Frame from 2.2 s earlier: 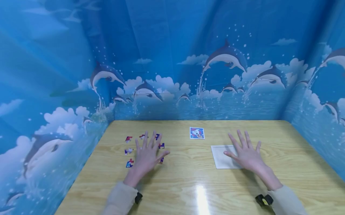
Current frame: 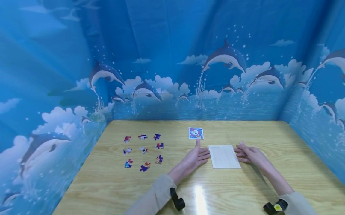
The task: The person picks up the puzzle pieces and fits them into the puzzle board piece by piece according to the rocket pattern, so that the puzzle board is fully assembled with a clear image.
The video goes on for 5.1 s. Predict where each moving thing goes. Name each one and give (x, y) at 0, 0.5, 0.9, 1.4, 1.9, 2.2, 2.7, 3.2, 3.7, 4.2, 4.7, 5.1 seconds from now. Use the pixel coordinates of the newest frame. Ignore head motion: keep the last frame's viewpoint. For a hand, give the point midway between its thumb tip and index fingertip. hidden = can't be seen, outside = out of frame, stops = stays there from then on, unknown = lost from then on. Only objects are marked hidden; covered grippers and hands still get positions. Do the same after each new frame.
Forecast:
square white puzzle board: (224, 156) (218, 156) (211, 155) (203, 156) (199, 156) stops
left hand: (203, 144) (196, 143) (189, 143) (182, 142) unknown
right hand: (239, 145) (232, 146) (225, 146) (217, 148) (213, 148) (214, 145) (211, 149) (210, 154) (210, 156) (209, 157) unknown

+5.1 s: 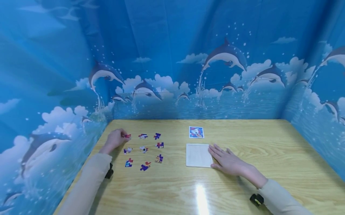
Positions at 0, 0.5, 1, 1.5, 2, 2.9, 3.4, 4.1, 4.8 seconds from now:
red and white corner puzzle piece: (127, 137) (129, 138) (135, 138) (145, 137) (155, 137) (180, 144) (189, 146) (191, 148) (191, 148)
left hand: (127, 138) (126, 136) (133, 134) (142, 134) (153, 134) (179, 142) (187, 143) (190, 147) (188, 141)

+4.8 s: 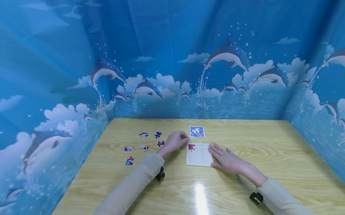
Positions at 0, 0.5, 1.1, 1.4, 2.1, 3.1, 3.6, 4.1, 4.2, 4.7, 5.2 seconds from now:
white and purple edge puzzle piece: (144, 135) (144, 135) (144, 135) (144, 135) (143, 135) (150, 133) (163, 132) (179, 134) (182, 134) (194, 140) (199, 147)
left hand: (189, 140) (176, 126) (152, 123) (146, 128) (142, 134) (147, 130) (161, 130) (176, 132) (179, 133) (192, 138) (197, 144)

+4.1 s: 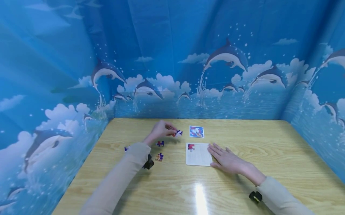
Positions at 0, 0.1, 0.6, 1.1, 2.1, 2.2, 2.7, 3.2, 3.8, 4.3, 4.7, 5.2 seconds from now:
white and purple edge puzzle piece: (178, 134) (181, 134) (194, 139) (199, 147) stops
left hand: (176, 132) (179, 133) (191, 138) (197, 144) (197, 145) (197, 145) (197, 144) (190, 131) (167, 125) (158, 133) stops

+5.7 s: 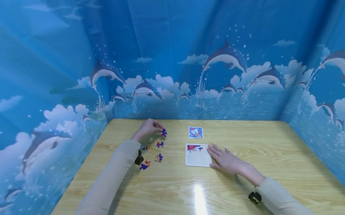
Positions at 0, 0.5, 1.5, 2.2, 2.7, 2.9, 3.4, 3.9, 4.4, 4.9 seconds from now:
dark purple corner puzzle piece: (164, 133) (181, 134) (204, 148) stops
left hand: (162, 130) (179, 131) (204, 144) (204, 146) (204, 146) (203, 143) (194, 132) (172, 124) (148, 127) (131, 138)

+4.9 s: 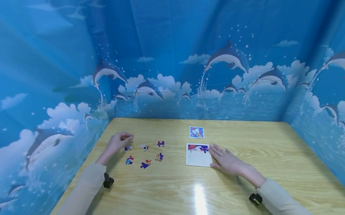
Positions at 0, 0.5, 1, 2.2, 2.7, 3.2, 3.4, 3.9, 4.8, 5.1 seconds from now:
mostly white puzzle piece with purple tip: (129, 148) (129, 148) (129, 147) (153, 140) (169, 140) (182, 146) (187, 149) (192, 153) stops
left hand: (132, 137) (126, 146) (126, 149) (149, 137) (165, 137) (180, 143) (185, 146) (190, 150) (191, 152) (190, 146)

